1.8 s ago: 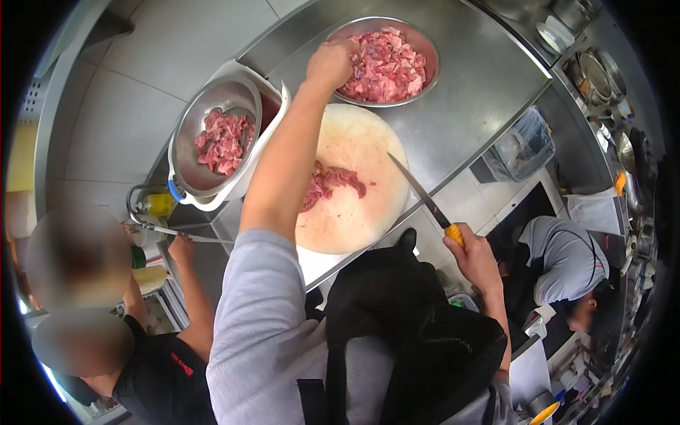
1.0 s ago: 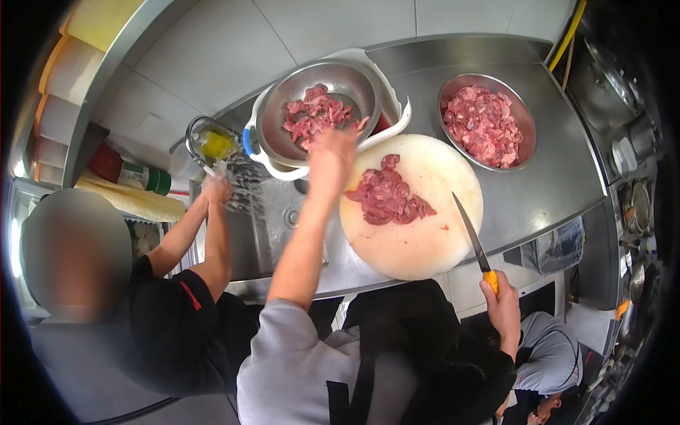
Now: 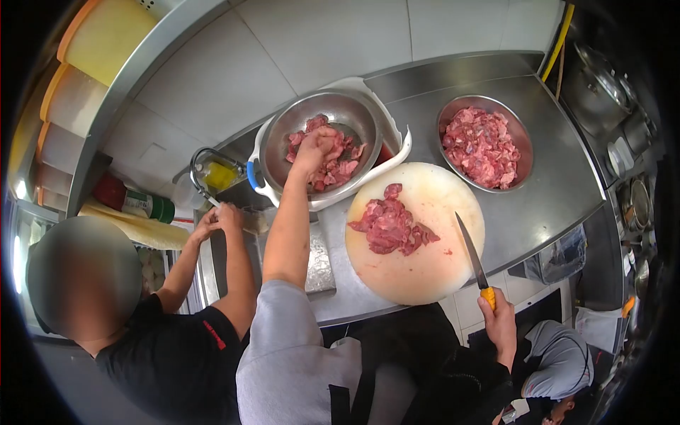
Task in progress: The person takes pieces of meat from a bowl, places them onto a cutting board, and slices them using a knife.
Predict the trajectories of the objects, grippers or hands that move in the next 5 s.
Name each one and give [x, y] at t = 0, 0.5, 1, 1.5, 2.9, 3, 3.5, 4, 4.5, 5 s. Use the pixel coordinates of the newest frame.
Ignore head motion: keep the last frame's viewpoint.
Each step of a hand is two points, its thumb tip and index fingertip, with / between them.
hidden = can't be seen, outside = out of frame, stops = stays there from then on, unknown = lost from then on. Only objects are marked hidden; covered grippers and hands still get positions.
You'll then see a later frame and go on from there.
knife with yellow handle: [477, 265] [479, 267] [475, 264] [480, 271] [484, 279] [477, 275] [460, 290] [452, 295] [450, 285] [481, 283]
small chunk of red meat: hidden hidden [332, 147] [372, 138] [446, 222] [444, 215] [438, 254] [432, 261] stops
pale fatty meat trimming: hidden hidden hidden hidden hidden hidden hidden hidden [373, 232] [453, 169]
left hand: [330, 138]/[332, 131] [346, 161]/[346, 156] [328, 127]/[339, 127] [371, 134]/[374, 126] [442, 224]/[440, 217] [445, 227]/[440, 224] [434, 263]/[424, 264] [427, 272]/[415, 276] [380, 243]/[377, 243] [453, 166]/[455, 165]
right hand: [481, 299]/[489, 293] [482, 301]/[490, 294] [481, 298]/[488, 290] [482, 305]/[490, 298] [487, 313]/[493, 309] [479, 310]/[485, 306] [471, 321]/[483, 318] [465, 327]/[476, 324] [469, 314]/[480, 309] [486, 321]/[494, 314]

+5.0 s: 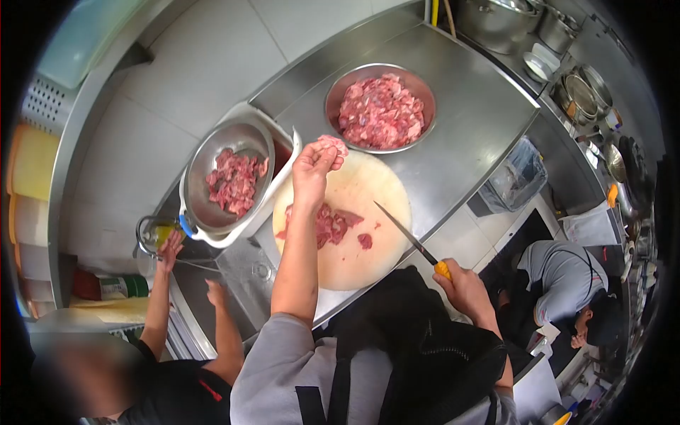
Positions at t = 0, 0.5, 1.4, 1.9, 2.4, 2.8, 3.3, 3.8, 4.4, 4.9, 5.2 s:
knife with yellow handle: [415, 242] [431, 239] [394, 235] [397, 236] [410, 236] [433, 232] [429, 229] [430, 230] [436, 225] [395, 229] [352, 198]
handful of pink fatty meat: hidden hidden [231, 174] [228, 181] [231, 154] [353, 187] [360, 186] [364, 179] hidden hidden hidden
left hand: [331, 146]/[335, 144] [322, 115]/[319, 118] [237, 171]/[236, 170] [221, 164]/[222, 170] [216, 136]/[227, 135] [337, 191]/[327, 178] [361, 197]/[346, 173] [368, 181]/[365, 177] [273, 126]/[274, 117] [228, 194]/[221, 191] [214, 183]/[212, 181]
right hand: [436, 277]/[445, 266] [448, 273]/[456, 263] [415, 267]/[423, 254] [419, 266]/[426, 252] [432, 268]/[439, 255] [451, 267]/[458, 256] [445, 263]/[453, 252] [442, 267]/[448, 258] [452, 257]/[457, 253] [420, 256]/[425, 242] [384, 218]/[386, 204]

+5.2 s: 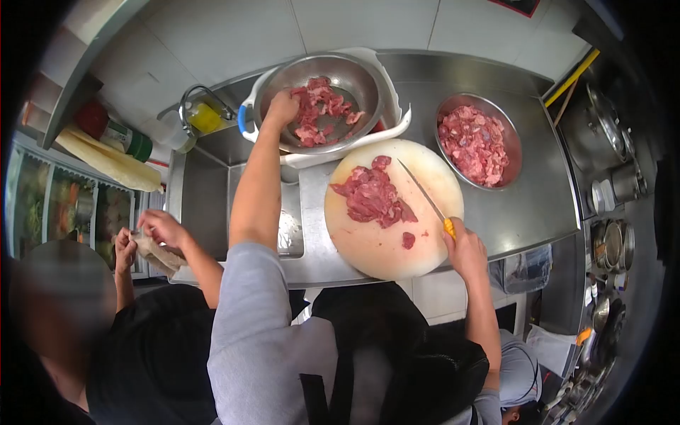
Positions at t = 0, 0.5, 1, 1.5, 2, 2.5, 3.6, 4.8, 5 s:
knife with yellow handle: [429, 200] [460, 219] [485, 256] [480, 255] [500, 261] [495, 265] [488, 265] [486, 267] [473, 264]
long strip of red meat: hidden [386, 118] [431, 207] [431, 207] [418, 200] [430, 185] [433, 202] [447, 214] [447, 216]
small chunk of red meat: [408, 240] [408, 240] [405, 223] hidden hidden hidden hidden hidden hidden
left hand: [298, 98]/[295, 96] [379, 112]/[392, 116] [417, 241]/[421, 230] [394, 205]/[394, 196] [444, 201]/[445, 193] [439, 171]/[445, 174] [411, 213]/[415, 202] [424, 248]/[430, 240] [423, 244]/[423, 238]
right hand: [446, 234]/[452, 224] [469, 256]/[476, 244] [483, 288]/[488, 281] [481, 286]/[488, 276] [496, 294]/[504, 284] [493, 295]/[499, 285] [486, 296]/[492, 286] [485, 299]/[491, 289] [479, 295]/[487, 282]

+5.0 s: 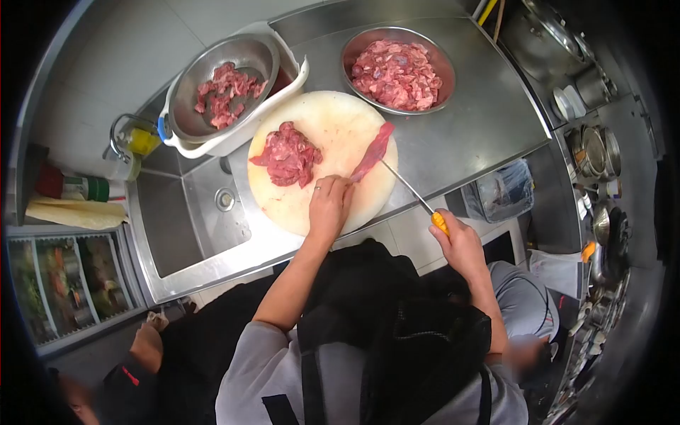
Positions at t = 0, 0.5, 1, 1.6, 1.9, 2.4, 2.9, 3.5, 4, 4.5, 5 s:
knife with yellow handle: [415, 195] [398, 189] [398, 174] [397, 176] [404, 179] [399, 171] [405, 185] [397, 176] [398, 188] [414, 214] [441, 186]
thin meat trimming: hidden hidden hidden hidden hidden hidden hidden [348, 178] [289, 165] [379, 61] hidden
left hand: [352, 189]/[349, 183] [359, 178]/[357, 175] [357, 179]/[355, 176] [362, 166]/[351, 165] [365, 168]/[356, 165] [361, 173]/[352, 170] [357, 169]/[351, 168] [347, 181]/[339, 186] [295, 167]/[296, 169] [381, 61]/[378, 55] [363, 151]/[364, 141]
right hand: [433, 229]/[440, 213] [431, 215]/[434, 199] [442, 196]/[436, 183] [426, 208]/[433, 200] [435, 202]/[441, 195] [427, 198]/[436, 191] [429, 213]/[437, 201] [427, 201]/[436, 195] [425, 213]/[434, 204] [428, 244]/[436, 231] [451, 228]/[458, 217]

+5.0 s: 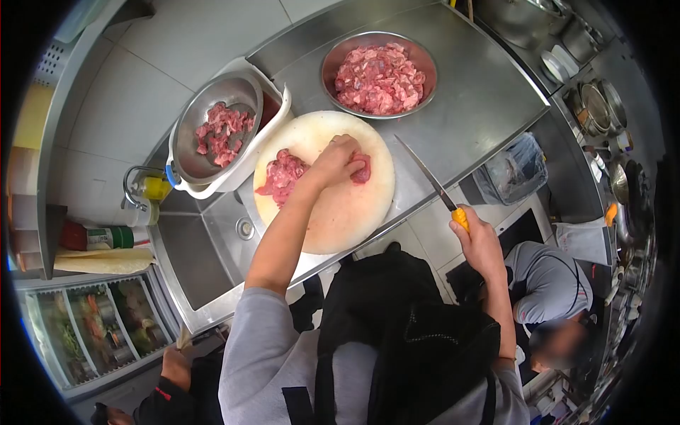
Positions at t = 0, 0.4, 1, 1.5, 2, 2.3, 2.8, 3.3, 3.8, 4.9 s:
knife with yellow handle: [436, 184] [435, 185] [404, 210] [422, 200] [428, 196] [419, 195] [402, 209] [383, 237] [378, 228] [375, 225]
long strip of red meat: [360, 168] [365, 166] [354, 183] [358, 183] [362, 183] [359, 179] [356, 187] [352, 194] [349, 195] [347, 196]
left hand: [357, 164]/[357, 153] [352, 173]/[350, 173] [342, 198]/[336, 197] [370, 241]/[374, 236] [367, 176]/[352, 174] [352, 194]/[344, 194] [345, 196]/[346, 201] [345, 211]/[350, 219] [339, 211]/[344, 220] [337, 214]/[343, 221]
right hand: [453, 224]/[459, 211] [450, 224]/[456, 209] [428, 242]/[434, 226] [438, 236]/[446, 223] [443, 235]/[451, 223] [436, 234]/[443, 221] [423, 241]/[430, 226] [414, 267]/[418, 252] [420, 256]/[419, 241] [421, 256]/[416, 238]

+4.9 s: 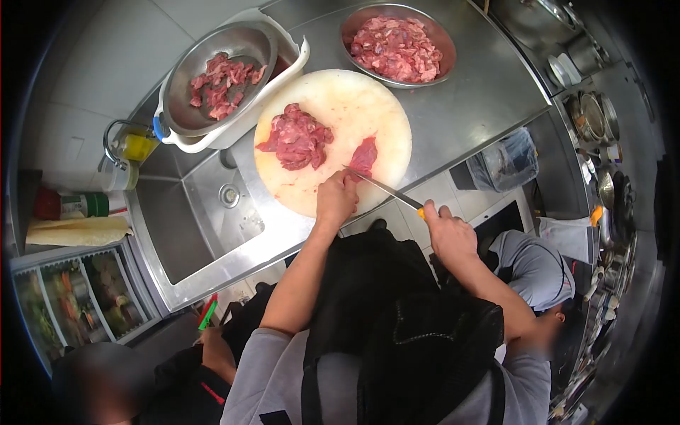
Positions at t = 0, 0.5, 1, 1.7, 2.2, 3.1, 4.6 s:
knife with yellow handle: [391, 191] [404, 181] [386, 204] [380, 185] [386, 184] [383, 176] [391, 166]
left hand: [350, 176]/[354, 185] [348, 178]/[347, 192] [349, 176]/[339, 175] [348, 181]/[344, 182] [344, 175]/[342, 172] stops
right hand: [437, 227]/[433, 208] [431, 218]/[439, 210] [415, 243]/[425, 234] [427, 223]/[424, 206] [420, 216]/[427, 207] [432, 203]/[430, 194] [424, 191]/[433, 181]

